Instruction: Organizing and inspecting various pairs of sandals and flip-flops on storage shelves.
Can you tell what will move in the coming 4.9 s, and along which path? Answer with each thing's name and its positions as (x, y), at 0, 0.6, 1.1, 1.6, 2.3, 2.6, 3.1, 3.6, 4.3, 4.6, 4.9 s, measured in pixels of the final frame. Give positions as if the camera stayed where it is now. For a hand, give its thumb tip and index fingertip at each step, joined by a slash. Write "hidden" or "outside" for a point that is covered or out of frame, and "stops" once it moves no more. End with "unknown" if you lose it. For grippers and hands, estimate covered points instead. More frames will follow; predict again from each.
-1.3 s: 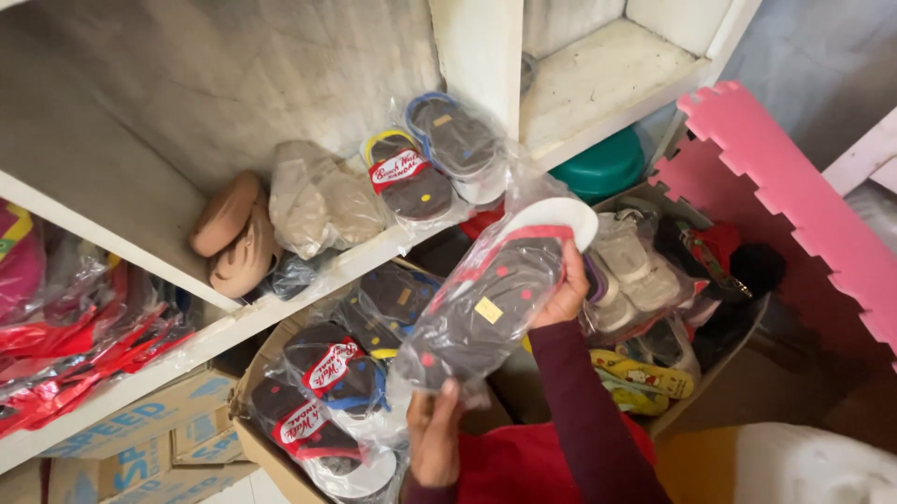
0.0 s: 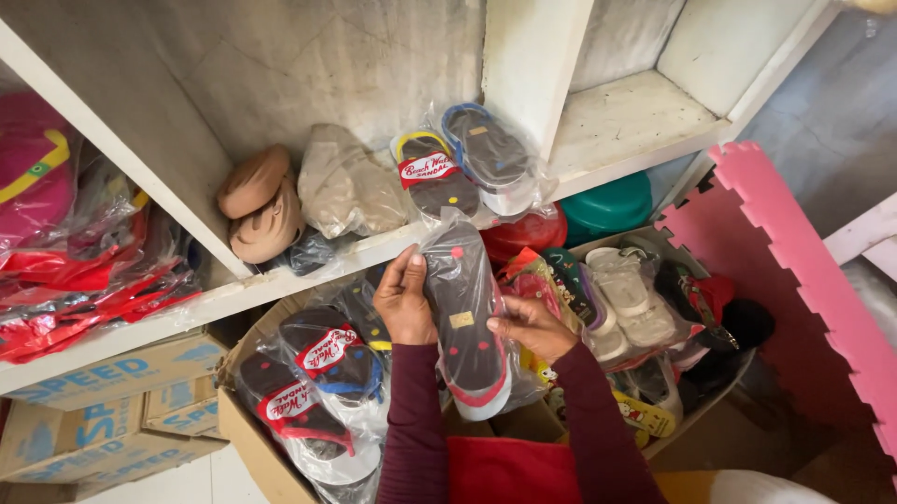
bagged black flip-flops with red straps: (464, 316) (470, 305) (480, 286) (520, 262) (543, 248) (532, 248) (520, 254) (521, 259) (505, 263) (474, 246) (490, 246)
left hand: (418, 259)/(414, 245) (429, 262)/(420, 237) (435, 266)/(437, 252) (455, 281)/(464, 279) (430, 264)/(437, 261) (417, 264)/(419, 257) (395, 264)/(403, 263) (405, 274)/(413, 274) (483, 269)/(475, 272) (442, 264)/(450, 289) (460, 270)/(466, 288)
right hand: (492, 323)/(481, 308) (499, 298)/(486, 294) (514, 285)/(505, 275) (553, 266)/(544, 256) (560, 272)/(566, 264) (549, 278)/(560, 249) (542, 273)/(550, 248) (542, 276)/(553, 244) (526, 268)/(520, 244) (505, 280)/(491, 266) (523, 275)/(509, 263)

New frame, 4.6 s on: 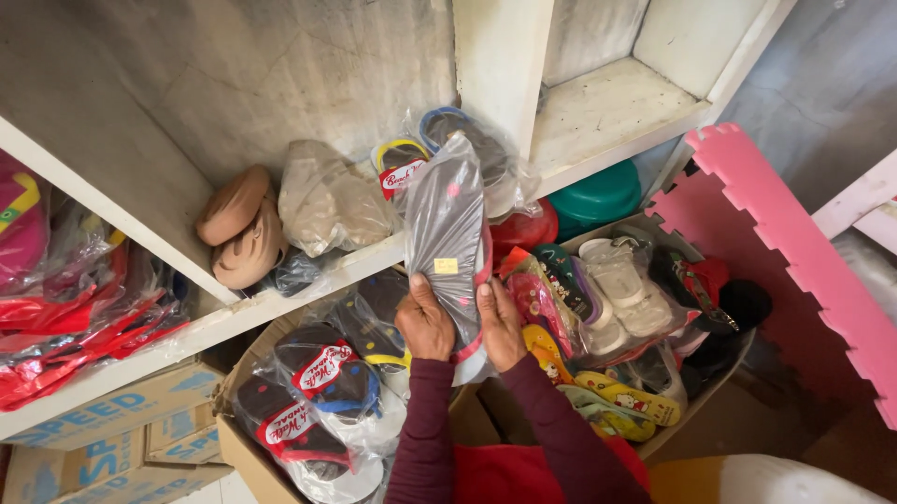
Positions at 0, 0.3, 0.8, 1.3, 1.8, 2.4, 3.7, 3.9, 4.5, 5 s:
bagged black flip-flops with red straps: (448, 255) (466, 253) (472, 218) (401, 172) (407, 157) (399, 158) stops
bagged black flip-flops with blue straps: (394, 302) (394, 302) (394, 302) (394, 302) (394, 302) (394, 302) (355, 332) (376, 329) (378, 325) (383, 316)
red cloth: (507, 476) (507, 476) (507, 476) (507, 476) (507, 476) (507, 476) (507, 476) (507, 476) (533, 478) (543, 479)
left hand: (420, 275)/(433, 299) (438, 280)/(448, 297) (475, 269)/(454, 241) (397, 179)/(389, 182) (413, 165)/(389, 163) (386, 244)/(374, 232) (360, 393)/(324, 393) (353, 391)/(335, 373) unknown
right hand: (484, 285)/(471, 272) (504, 278)/(490, 266) (520, 266)/(506, 240) (442, 273)/(451, 238) (445, 265)/(447, 244) (460, 270)/(464, 251) (419, 336)/(402, 294) (431, 322)/(426, 290) (436, 329)/(436, 286) (468, 334)/(472, 288)

